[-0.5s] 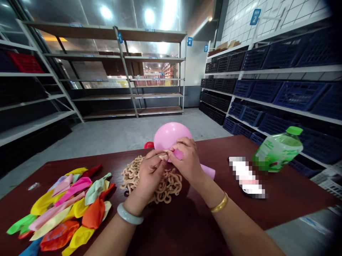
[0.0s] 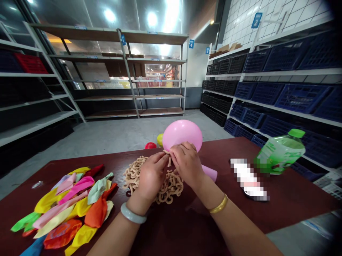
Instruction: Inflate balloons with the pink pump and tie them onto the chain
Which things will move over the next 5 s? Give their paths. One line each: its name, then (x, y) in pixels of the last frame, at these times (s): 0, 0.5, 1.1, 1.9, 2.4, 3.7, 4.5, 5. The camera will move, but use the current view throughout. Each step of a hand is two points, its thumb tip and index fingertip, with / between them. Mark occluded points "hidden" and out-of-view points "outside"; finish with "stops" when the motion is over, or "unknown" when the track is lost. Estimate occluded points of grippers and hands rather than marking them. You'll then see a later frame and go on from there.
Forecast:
pink inflated balloon: (183, 137) (175, 139) (171, 138) (167, 135) (167, 160) (163, 144) (167, 139) (171, 145)
pink hand pump: (207, 173) (207, 173) (207, 173) (207, 173) (207, 173) (207, 173) (197, 152) (193, 169)
short beige cord piece: (169, 158) (168, 154) (150, 148) (140, 146) (142, 146) (147, 155) (150, 153) (145, 150)
left hand: (166, 162)/(171, 156) (164, 162)/(171, 154) (155, 150)/(158, 150) (140, 147)/(144, 147) (143, 153)/(145, 144) (141, 147)/(143, 146) (146, 149)/(147, 146) (143, 148)/(144, 146)
right hand: (172, 153)/(169, 153) (174, 150)/(170, 151) (161, 144)/(161, 146) (143, 141)/(146, 144) (128, 140)/(148, 142) (147, 152)/(141, 156) (185, 136)/(185, 134) unknown

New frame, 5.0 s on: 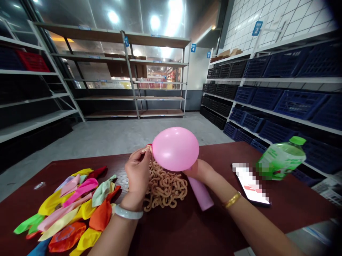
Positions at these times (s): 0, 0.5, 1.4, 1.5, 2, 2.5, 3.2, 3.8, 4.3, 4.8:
pink inflated balloon: (176, 149) (174, 138) (181, 132) (178, 131) (182, 135) (182, 146) (183, 140) (188, 130) (187, 142) (191, 144)
pink hand pump: (197, 174) (192, 193) stops
short beige cord piece: (151, 153) (150, 154) (176, 152) (174, 152) (178, 149) (175, 147) (178, 143) (171, 146) (176, 148) (184, 145)
left hand: (150, 151)/(150, 149) (148, 150)/(149, 149) (171, 144)/(174, 139) (171, 143)/(174, 139) (175, 142)/(179, 140) (175, 140)/(175, 139) (179, 141)/(173, 134) (170, 140)/(168, 138) (175, 143)/(173, 143) (181, 145)/(179, 140)

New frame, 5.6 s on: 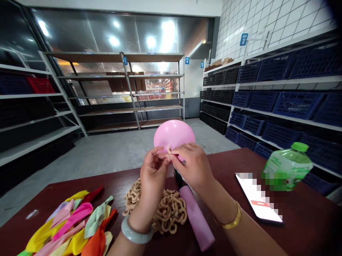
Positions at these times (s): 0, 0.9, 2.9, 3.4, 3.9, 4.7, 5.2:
pink inflated balloon: (174, 139) (169, 135) (140, 173) (140, 173) hidden hidden hidden
pink hand pump: (194, 213) (194, 213) (194, 213) (194, 213) (194, 213) (190, 220) (195, 193)
pale green balloon: (97, 218) (97, 218) (97, 218) hidden hidden (140, 169) (138, 171)
short beige cord piece: (170, 151) (160, 156) hidden hidden hidden hidden hidden
left hand: (170, 158)/(164, 149) (155, 152)/(157, 154) (170, 160)/(173, 156) (157, 155)/(161, 155) (118, 148)/(128, 152) (146, 167)/(147, 165) (140, 168)/(143, 165)
right hand: (172, 155)/(171, 156) (167, 160)/(162, 163) unknown

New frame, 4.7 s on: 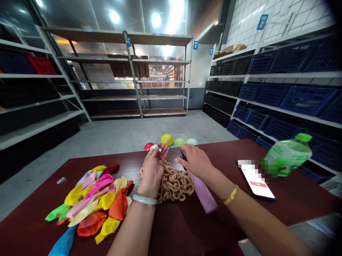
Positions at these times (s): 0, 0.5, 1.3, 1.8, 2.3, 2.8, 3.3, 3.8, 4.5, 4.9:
pink hand pump: (200, 188) (202, 171) (186, 166) (186, 165) (186, 164) (187, 163) stops
pale green balloon: (155, 148) (151, 150) (144, 148) (146, 147) (151, 147) (155, 145) (155, 145) stops
left hand: (159, 147)/(160, 145) (153, 148)/(155, 146) (145, 146)/(148, 144) (149, 145)/(153, 143) (155, 145)/(157, 144) (159, 144)/(161, 144) (160, 145)/(160, 144) (165, 145)/(166, 145) stops
right hand: (177, 160)/(183, 151) (193, 172)/(199, 166) (185, 172)/(182, 163) (185, 171)/(183, 162) (185, 171)/(183, 162) stops

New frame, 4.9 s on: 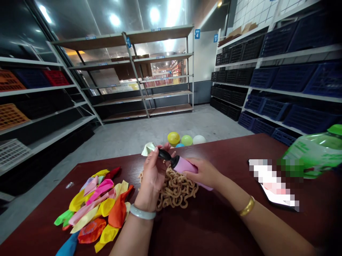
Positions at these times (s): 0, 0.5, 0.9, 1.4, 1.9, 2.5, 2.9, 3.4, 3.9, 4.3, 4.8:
pink hand pump: (187, 168) (189, 175) (190, 178) (185, 172) (179, 172) (175, 171) (185, 166) (173, 172) (187, 171) (176, 172) (191, 169)
pale green balloon: (148, 149) (147, 148) (147, 147) (146, 152) (95, 150) (125, 150) (93, 157) (121, 150) (84, 159) (113, 152) (87, 158)
left hand: (158, 149)/(160, 148) (152, 148)/(157, 145) (158, 150)/(161, 148) (157, 149)/(158, 151) (118, 151)/(118, 152) (143, 152)/(143, 153) (121, 153)/(119, 155) (144, 152)/(142, 154) (119, 155)/(117, 158) (141, 153)/(140, 154) (123, 154)/(120, 156)
right hand: (184, 174)/(181, 163) (183, 174)/(180, 172) (184, 174)/(179, 174) (181, 177)/(178, 167) (185, 177)/(178, 161) (181, 175)/(176, 160) (193, 170)/(185, 158) (180, 183)/(174, 161) (193, 176)/(182, 162) (183, 177)/(174, 163) (199, 170)/(187, 159)

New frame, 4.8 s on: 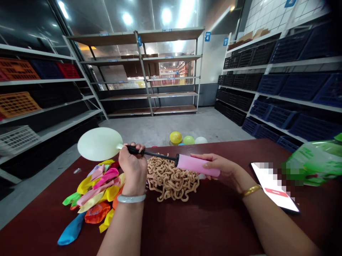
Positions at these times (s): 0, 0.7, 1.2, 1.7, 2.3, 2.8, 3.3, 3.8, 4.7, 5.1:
pink hand pump: (194, 164) (194, 164) (184, 164) (196, 164) (197, 164) (186, 164) (197, 163) (189, 165) (187, 162) (192, 162)
pale green balloon: (100, 144) (102, 149) (135, 145) (109, 144) (91, 140) (130, 138) (98, 151) (128, 138) (115, 143) (103, 145)
left hand: (131, 144)/(128, 146) (130, 144)/(127, 146) (154, 146)/(151, 147) (139, 145)/(137, 145) (132, 143)/(129, 145) (156, 146)/(155, 148) (134, 144)/(131, 145) (149, 144)/(147, 145) (146, 143)/(143, 145) (142, 143)/(141, 144)
right hand: (202, 166)/(191, 155) (203, 164)/(192, 155) (191, 167)/(183, 155) (202, 164)/(192, 155) (204, 164)/(193, 155) (193, 164)/(184, 154) (204, 163)/(193, 155) (195, 171)/(186, 158) (192, 167)/(187, 159) (194, 168)/(192, 163)

